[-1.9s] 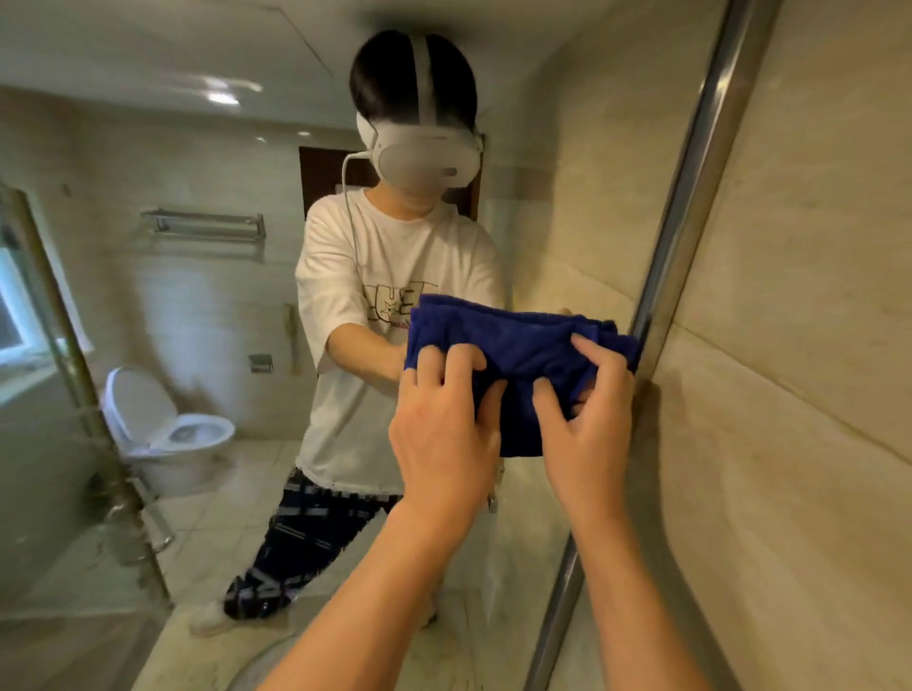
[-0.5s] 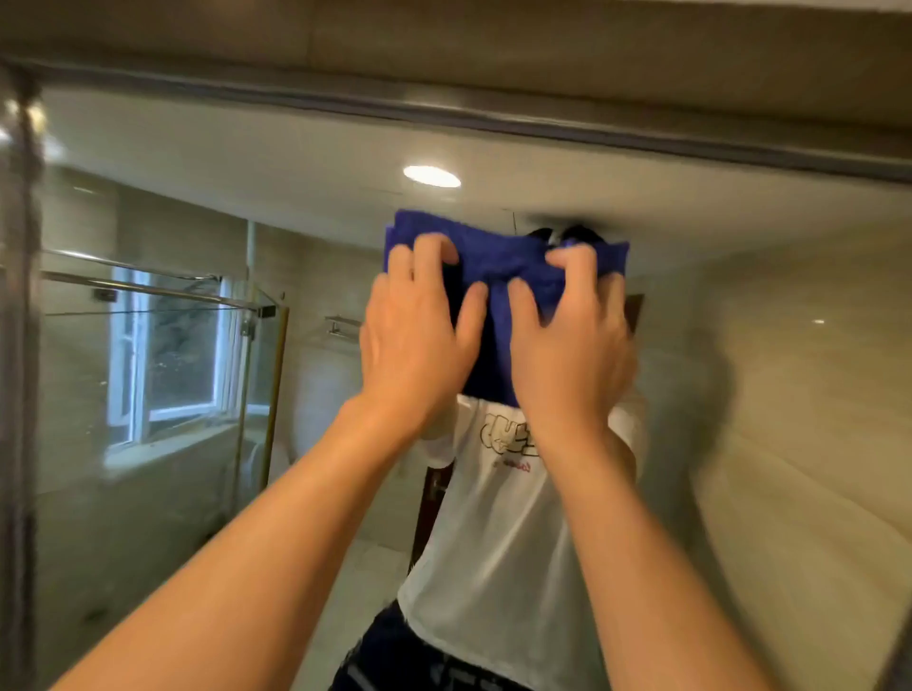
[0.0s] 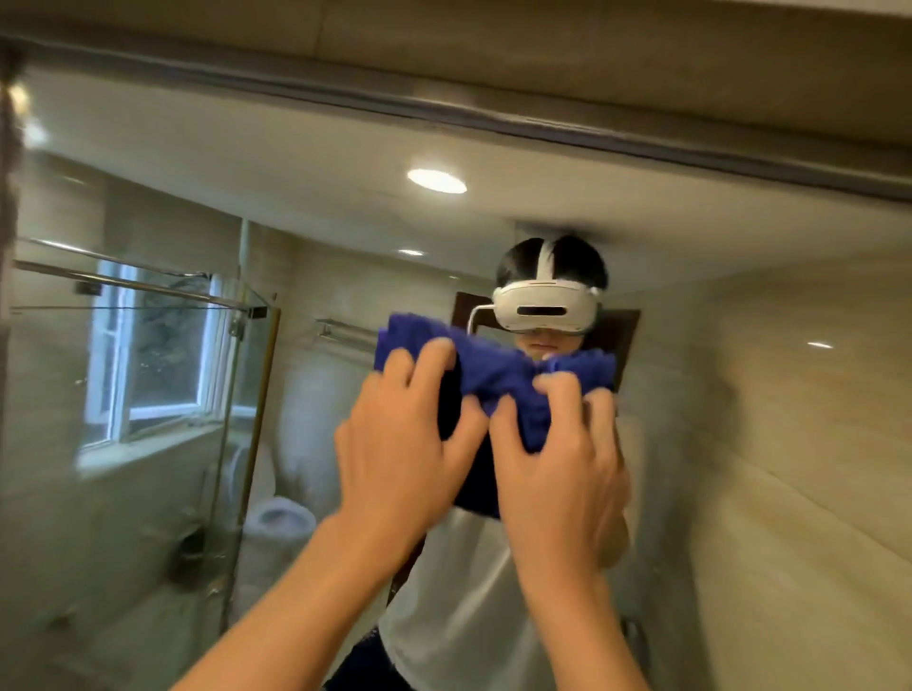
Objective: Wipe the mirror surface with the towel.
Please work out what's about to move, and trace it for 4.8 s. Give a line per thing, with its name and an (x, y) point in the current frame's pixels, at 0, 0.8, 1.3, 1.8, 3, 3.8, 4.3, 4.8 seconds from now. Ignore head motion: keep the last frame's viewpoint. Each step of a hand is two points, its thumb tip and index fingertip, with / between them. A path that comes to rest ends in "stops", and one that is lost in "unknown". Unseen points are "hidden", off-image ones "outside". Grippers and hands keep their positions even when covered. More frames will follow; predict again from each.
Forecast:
folded blue towel: (493, 399) (710, 646) outside outside (236, 549) (146, 500) (144, 488) (46, 356)
left hand: (485, 396)/(458, 366) (698, 659)/(668, 605) outside/(768, 660) outside/(649, 662) (197, 571)/(192, 528) (123, 519)/(110, 479) (141, 502)/(117, 466) (44, 356)/(17, 333)
right hand: (506, 401)/(532, 399) (746, 658)/(773, 625) outside/(896, 690) outside/(770, 687) (241, 557)/(269, 525) (159, 501)/(192, 483) (168, 497)/(191, 478) (56, 355)/(89, 341)

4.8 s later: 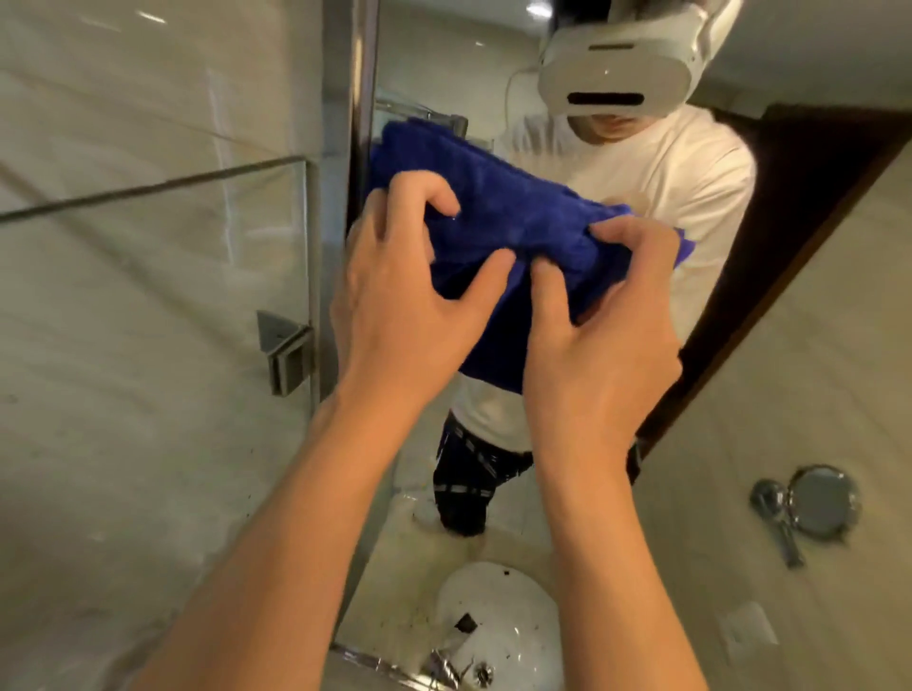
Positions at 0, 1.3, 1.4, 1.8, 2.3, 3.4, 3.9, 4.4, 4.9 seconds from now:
folded blue towel: (516, 254) (657, 520) (719, 534) (770, 555) outside outside outside outside (898, 591)
left hand: (507, 253)/(448, 212) (650, 520)/(615, 505) (693, 534)/(670, 515) (723, 538)/(727, 541) outside outside outside outside outside
right hand: (541, 255)/(592, 233) (688, 528)/(721, 509) (744, 539)/(785, 524) (796, 562)/(848, 539) outside outside outside outside (909, 650)/outside

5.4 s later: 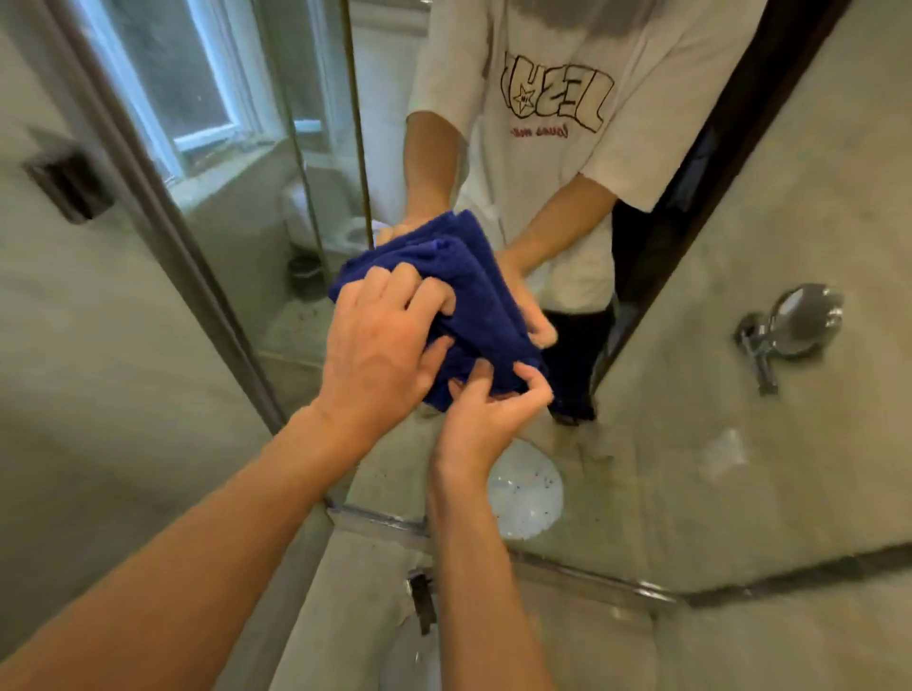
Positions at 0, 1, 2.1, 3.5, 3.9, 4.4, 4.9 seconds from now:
folded blue towel: (442, 313) (309, 312) (285, 326) (302, 294) (358, 392) (392, 366) (519, 342)
left hand: (446, 339)/(436, 308) (307, 326)/(267, 318) (272, 326)/(222, 297) (281, 284)/(228, 268) (345, 387)/(308, 379) (377, 361)/(335, 349) (508, 344)/(472, 302)
right hand: (486, 364)/(515, 366) (338, 315)/(350, 295) (300, 318)/(310, 306) (326, 274)/(323, 250) (393, 369)/(393, 377) (424, 353)/(433, 342) (573, 338)/(591, 313)

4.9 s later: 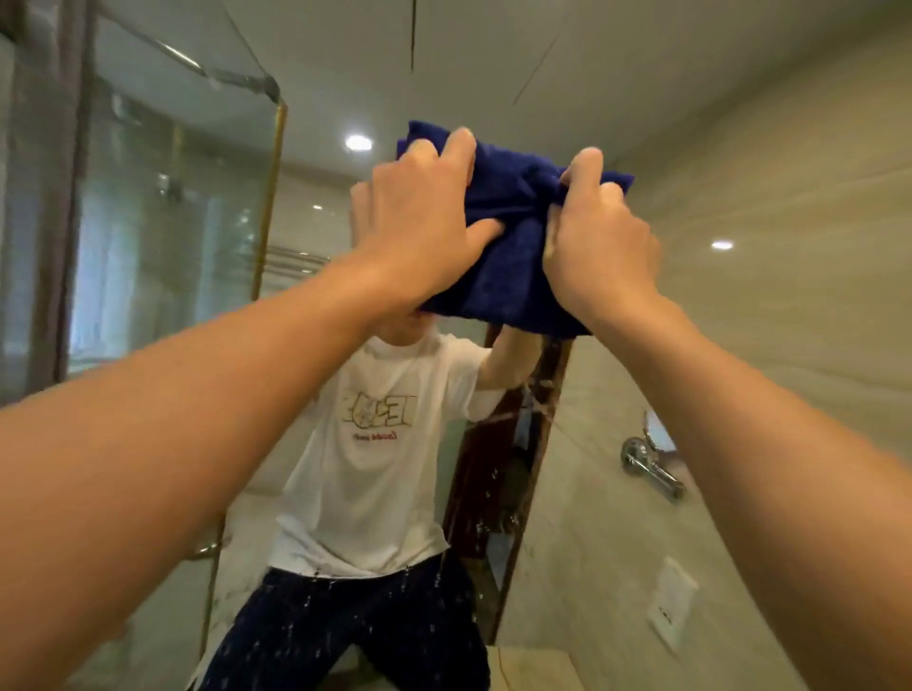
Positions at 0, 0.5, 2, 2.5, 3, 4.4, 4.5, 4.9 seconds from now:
folded blue towel: (510, 235) (505, 411) (640, 396) (655, 400) (782, 388) outside (911, 438) (778, 423)
left hand: (506, 217)/(466, 173) (484, 421)/(457, 386) (619, 389)/(613, 348) (630, 395)/(617, 364) (772, 380)/(752, 348) (908, 420)/outside (898, 428)/outside (744, 413)/(742, 376)
right hand: (570, 197)/(579, 177) (549, 403)/(559, 380) (689, 387)/(704, 382) (700, 392)/(711, 386) (832, 375)/(835, 365) outside outside (818, 407)/(829, 394)

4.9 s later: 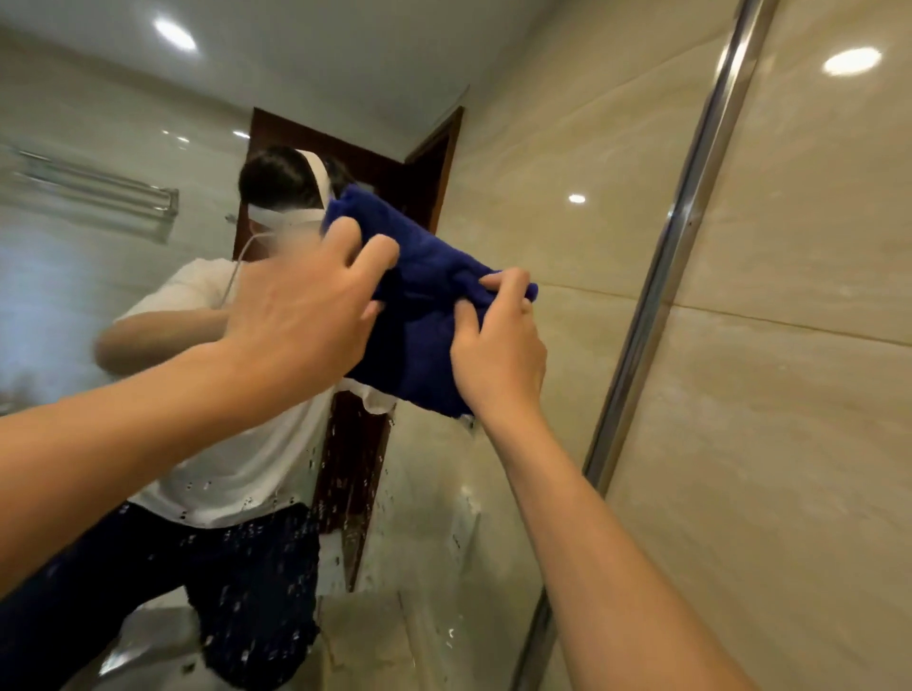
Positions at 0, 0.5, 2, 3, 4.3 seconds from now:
folded blue towel: (420, 311) (559, 340) (252, 386) (68, 376) outside
left hand: (374, 296)/(368, 250) (548, 335)/(564, 280) (201, 398)/(178, 347) (36, 397)/outside outside
right hand: (467, 293)/(483, 280) (608, 342)/(621, 334) (306, 371)/(335, 353) (135, 345)/(163, 322) outside

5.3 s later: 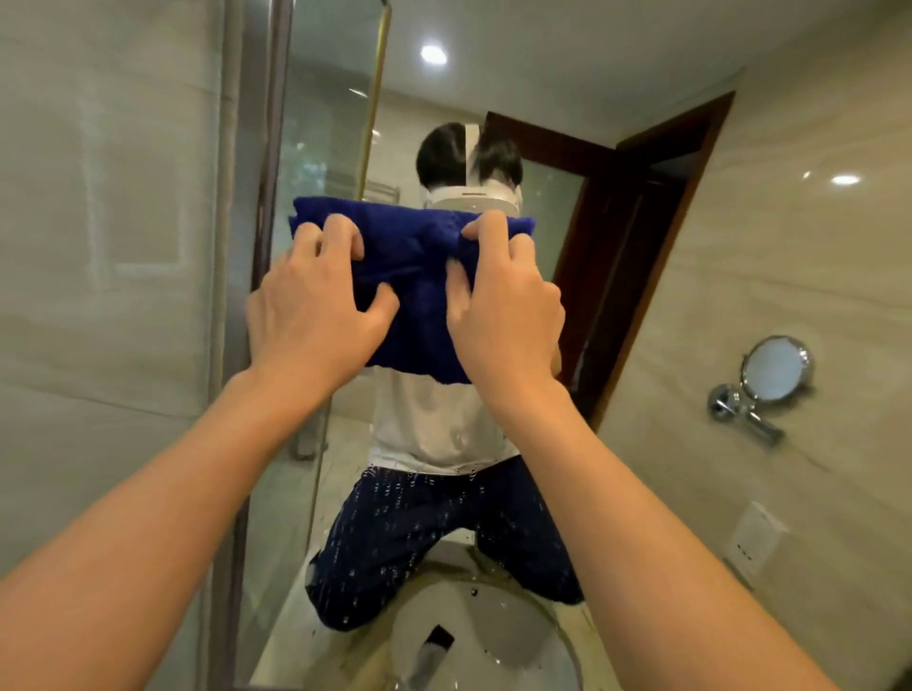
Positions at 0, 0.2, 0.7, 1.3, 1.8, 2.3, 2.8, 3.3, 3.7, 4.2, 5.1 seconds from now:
folded blue towel: (408, 285) (373, 399) (437, 352) (501, 457) (655, 385) (743, 396) (740, 502) outside (851, 504) outside outside
left hand: (384, 279)/(353, 251) (349, 407)/(322, 388) (402, 349)/(382, 323) (472, 462)/(463, 441) (618, 387)/(612, 357) (704, 384)/(707, 353) (707, 509)/(712, 473) outside (803, 495)/(830, 471) outside outside
right hand: (459, 252)/(473, 229) (409, 377)/(425, 359) (484, 329)/(499, 304) (541, 437)/(552, 419) (700, 377)/(704, 356) (795, 378)/(804, 367) (776, 494)/(789, 483) outside (894, 511)/(910, 505) outside outside

